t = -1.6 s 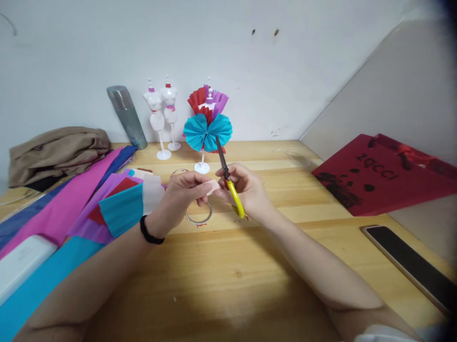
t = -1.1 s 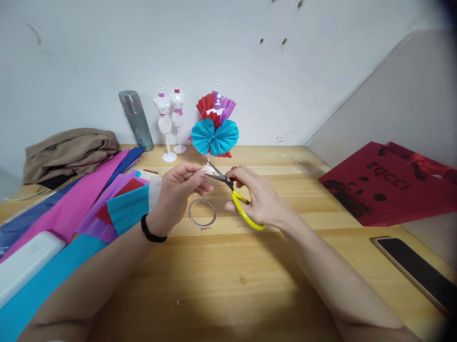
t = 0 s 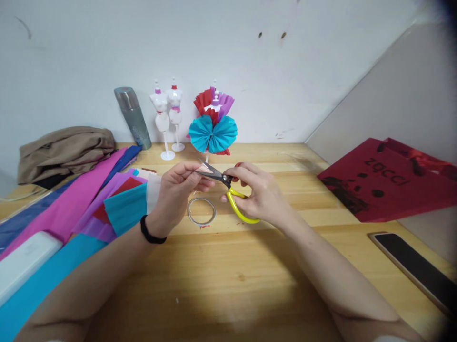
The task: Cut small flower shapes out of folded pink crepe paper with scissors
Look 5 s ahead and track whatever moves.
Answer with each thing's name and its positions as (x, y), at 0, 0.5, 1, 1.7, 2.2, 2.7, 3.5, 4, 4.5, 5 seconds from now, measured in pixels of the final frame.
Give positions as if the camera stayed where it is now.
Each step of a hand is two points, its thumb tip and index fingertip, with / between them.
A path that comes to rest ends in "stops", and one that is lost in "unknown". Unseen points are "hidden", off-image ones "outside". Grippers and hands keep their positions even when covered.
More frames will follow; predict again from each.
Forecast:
scissors with red and yellow handles: (231, 188) (231, 188) (232, 187) (226, 224) (225, 249) stops
small pale pink crepe paper piece: (204, 170) (202, 170) (202, 169) (174, 150) (181, 154) (183, 155) (212, 181) (218, 176) (215, 181) (218, 186)
left hand: (209, 171)/(205, 171) (207, 172)/(201, 168) (209, 170)/(201, 171) (175, 146)/(177, 150) (183, 150)/(183, 154) (182, 151)/(186, 156) (219, 180)/(214, 181) (218, 175)/(219, 187) (220, 184)/(218, 182) (220, 186)/(211, 187)
right hand: (219, 195)/(221, 178) (219, 194)/(221, 180) (220, 192)/(222, 179) (238, 228)/(232, 228) (221, 234)/(221, 241) (197, 189)/(195, 193) (212, 189)/(214, 181) (219, 181)/(226, 180) (226, 179)/(215, 176) (216, 184)/(224, 187)

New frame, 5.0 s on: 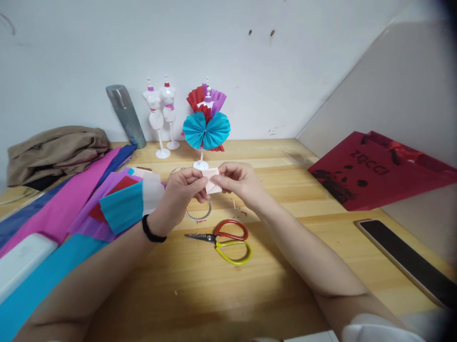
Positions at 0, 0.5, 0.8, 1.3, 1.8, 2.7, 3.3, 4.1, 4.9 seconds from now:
small pale pink crepe paper piece: (212, 181) (215, 179) (215, 181) (208, 175) (206, 173) (203, 170) (206, 174) (210, 177) (212, 181)
left hand: (214, 180)/(205, 182) (214, 184)/(208, 192) (216, 186)/(207, 192) (212, 179)/(208, 184) (214, 179)/(205, 186) (207, 174)/(204, 178) (207, 175)/(204, 177) (209, 180)/(208, 178) (218, 182)/(211, 182)
right hand: (210, 178)/(218, 181) (218, 167)/(223, 181) (220, 167)/(223, 180) (216, 177)/(216, 178) (210, 181)/(215, 181) (208, 179)/(211, 181) (214, 173)/(214, 186) (211, 180)/(208, 172) (214, 175)/(216, 178)

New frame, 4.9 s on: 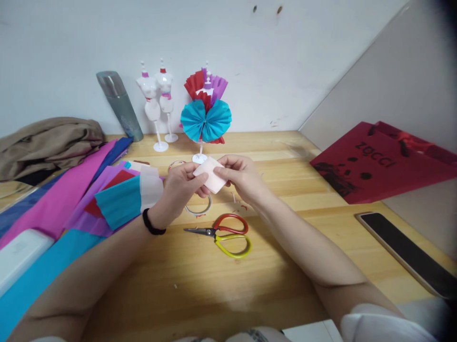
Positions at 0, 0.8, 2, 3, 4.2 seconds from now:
left hand: (218, 176)/(211, 175) (215, 177)/(209, 182) (215, 172)/(212, 176) (210, 170)/(211, 172) (215, 179)/(215, 180)
right hand: (213, 168)/(216, 171) (211, 170)/(214, 172) (212, 166)/(216, 171) (211, 172)/(216, 175) (207, 183)/(205, 160)

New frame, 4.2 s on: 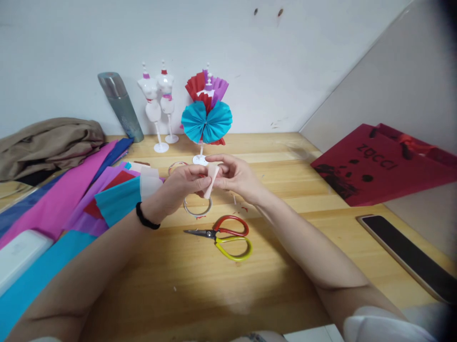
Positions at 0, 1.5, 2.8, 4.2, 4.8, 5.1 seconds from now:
small pale pink crepe paper piece: (211, 180) (211, 170) (206, 182) (208, 176) stops
left hand: (216, 181)/(216, 182) (218, 176)/(211, 179) (219, 185)/(214, 189) (210, 177)/(207, 173) (203, 176)/(209, 174) (207, 177)/(210, 176)
right hand: (207, 185)/(206, 162) (206, 177)/(214, 179) (208, 174)/(213, 179) (210, 175)/(214, 172) (218, 159)/(214, 179) (209, 175)/(215, 180)

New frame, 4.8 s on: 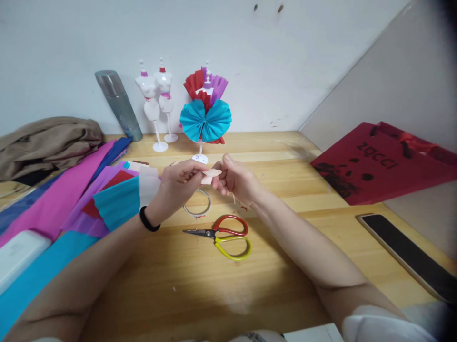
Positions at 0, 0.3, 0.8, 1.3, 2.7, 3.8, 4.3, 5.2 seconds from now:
scissors with red and yellow handles: (221, 236) (221, 236) (221, 236) (221, 236) (221, 236) (221, 244) (235, 244) (236, 214)
small pale pink crepe paper piece: (210, 176) (208, 178) (207, 176) (208, 178) (205, 181) (195, 196) (188, 194) (196, 205)
left hand: (202, 175)/(208, 174) (206, 177)/(208, 176) (211, 170)/(208, 173) (217, 173)/(205, 178) (214, 186)/(204, 188) (204, 193)/(194, 193) (196, 190)/(195, 194) (215, 210)/(206, 205)
right hand: (216, 158)/(213, 178) (208, 175)/(213, 179) (208, 175)/(213, 177) (206, 176)/(212, 179) (208, 177)/(213, 183) (229, 239)/(216, 236) (240, 245)/(227, 240) (224, 224)/(225, 201)

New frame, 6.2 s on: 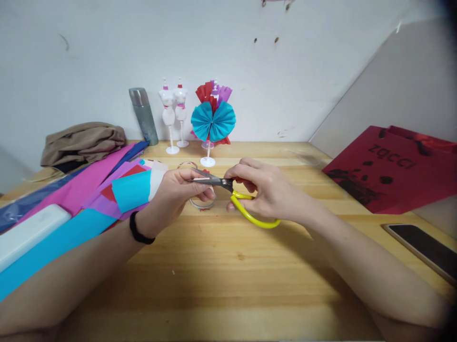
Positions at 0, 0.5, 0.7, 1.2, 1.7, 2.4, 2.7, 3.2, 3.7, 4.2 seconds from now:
scissors with red and yellow handles: (236, 190) (236, 190) (236, 190) (235, 190) (233, 188) (245, 223) (227, 233) stops
small pale pink crepe paper piece: (201, 180) (201, 179) (201, 180) (200, 178) (198, 177) (192, 167) (204, 180) (214, 192) (216, 192) (218, 189)
left hand: (213, 184)/(212, 184) (215, 184)/(212, 185) (216, 185)/(212, 185) (215, 184)/(212, 186) (212, 181)/(212, 184) (198, 164)/(199, 172) (214, 184)/(213, 182) (222, 192)/(220, 195) (217, 184)/(223, 201) (218, 189)/(227, 194)
right hand: (225, 204)/(225, 186) (223, 202)/(225, 186) (223, 201)/(224, 186) (222, 201)/(224, 186) (221, 199)/(224, 185) (245, 229)/(246, 226) (238, 238)/(230, 235) (224, 192)/(211, 188) (220, 192)/(215, 193) (219, 189)/(216, 198)

